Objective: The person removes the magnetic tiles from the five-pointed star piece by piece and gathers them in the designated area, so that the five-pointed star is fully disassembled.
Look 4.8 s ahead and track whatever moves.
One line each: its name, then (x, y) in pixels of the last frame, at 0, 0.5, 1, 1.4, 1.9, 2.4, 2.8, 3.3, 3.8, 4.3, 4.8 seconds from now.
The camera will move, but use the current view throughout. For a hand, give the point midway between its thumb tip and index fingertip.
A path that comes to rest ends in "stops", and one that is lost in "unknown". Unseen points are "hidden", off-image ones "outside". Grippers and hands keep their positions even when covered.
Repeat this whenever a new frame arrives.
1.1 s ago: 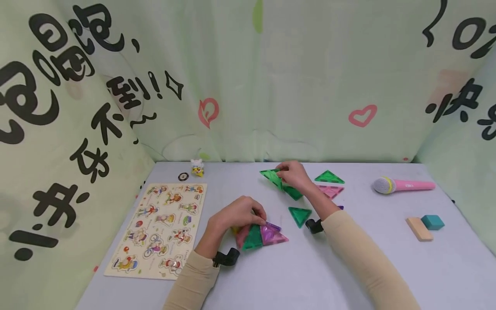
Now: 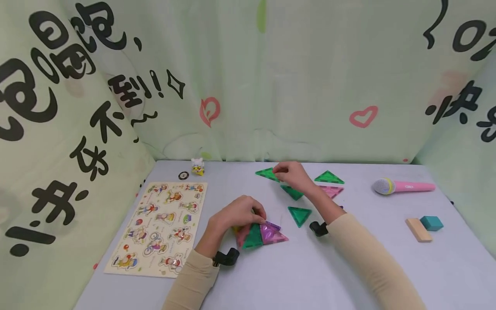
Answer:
pink triangular magnetic tile: (275, 237) (275, 237) (272, 236) (271, 233) (271, 230) (273, 228) (273, 227) (275, 226) (281, 213) (268, 197) (260, 189)
teal-green triangular magnetic tile: (253, 238) (253, 238) (253, 238) (254, 238) (257, 239) (260, 239) stops
pink triangular magnetic tile: (243, 235) (243, 235) (243, 235) (243, 237) (246, 238) (248, 240) stops
right hand: (280, 173) (288, 227) (287, 236) (286, 230) (287, 225) (287, 223) (287, 221) (289, 221) (299, 209) (285, 194) (275, 186)

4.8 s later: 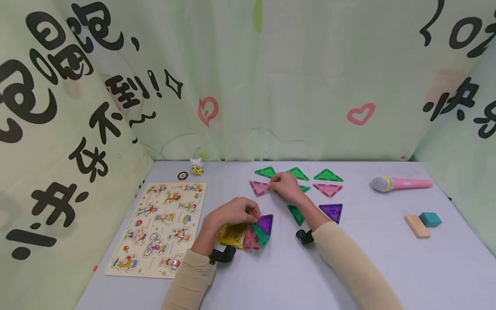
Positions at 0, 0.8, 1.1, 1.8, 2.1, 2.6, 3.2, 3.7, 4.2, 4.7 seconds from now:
purple triangular magnetic tile: (266, 222) (266, 223) (266, 223) (265, 221) (268, 221) (272, 214) (269, 210) stops
left hand: (264, 219) (265, 219) (265, 219) (263, 218) (265, 220) (263, 227) stops
right hand: (275, 185) (274, 191) (275, 207) (274, 211) (275, 210) (281, 205) (279, 201) (280, 200) (280, 214) (276, 230)

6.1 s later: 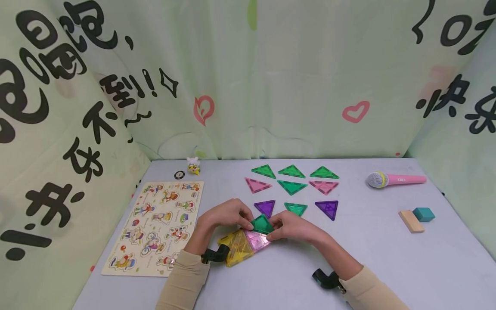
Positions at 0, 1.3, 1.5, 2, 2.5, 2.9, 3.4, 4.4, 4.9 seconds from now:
teal-green triangular magnetic tile: (261, 225) (232, 182) (227, 178) (228, 171) stops
yellow square magnetic tile: (236, 247) (237, 248) (237, 248) (236, 249) (237, 249) (237, 249) (239, 250) (244, 257) (249, 259)
left hand: (260, 225) (232, 186) (227, 180) (227, 174) (226, 175) (244, 192) (262, 228) stops

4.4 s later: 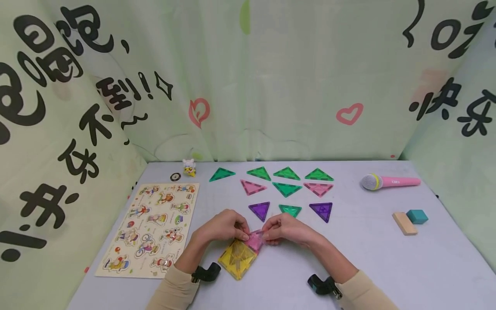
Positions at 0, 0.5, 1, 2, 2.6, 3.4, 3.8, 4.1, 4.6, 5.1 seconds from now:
pink triangular magnetic tile: (255, 239) (256, 236) (246, 215) (225, 186) stops
yellow square magnetic tile: (237, 258) (242, 261) (244, 261) (243, 261) (243, 261) (244, 261) (243, 262) (244, 264) (246, 270) (247, 273)
left hand: (255, 235) (255, 231) (244, 215) (226, 185) (231, 188) (257, 235) (260, 239) (261, 241) (264, 244) (265, 246)

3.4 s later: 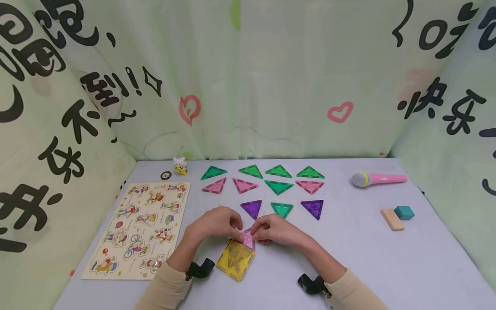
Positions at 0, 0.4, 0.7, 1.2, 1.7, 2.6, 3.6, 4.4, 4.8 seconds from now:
yellow square magnetic tile: (236, 260) (235, 261) (236, 262) (238, 269) (240, 271) (239, 270) (239, 269) (236, 267) (234, 267)
left hand: (249, 233) (252, 237) (254, 239) (256, 242) (257, 244) (258, 243) (248, 248) stops
right hand: (259, 233) (260, 233) (260, 234) (260, 233) (260, 233) (261, 231) (259, 243) (265, 238) (269, 231)

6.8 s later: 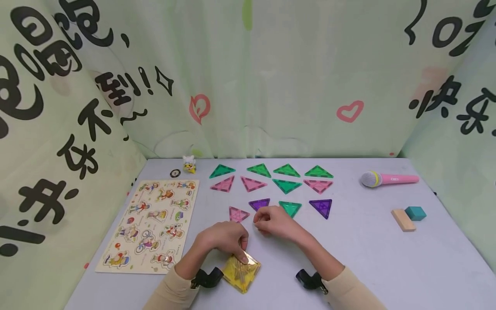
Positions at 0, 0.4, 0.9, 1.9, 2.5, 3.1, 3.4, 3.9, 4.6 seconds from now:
yellow square magnetic tile: (242, 272) (247, 264) (255, 246) (256, 240) (256, 239) (255, 241) (257, 241) (247, 230) (250, 234)
purple triangular magnetic tile: hidden hidden hidden (265, 228) (266, 228) (265, 229) (266, 227) (272, 229) (278, 232)
left hand: (251, 254) (254, 247) (256, 233) (258, 225) (259, 225) (258, 226) (257, 226) (246, 217) (251, 221)
right hand: (261, 223) (269, 235) (271, 241) (275, 234) (273, 228) (274, 230) (274, 227) (282, 222) (288, 227)

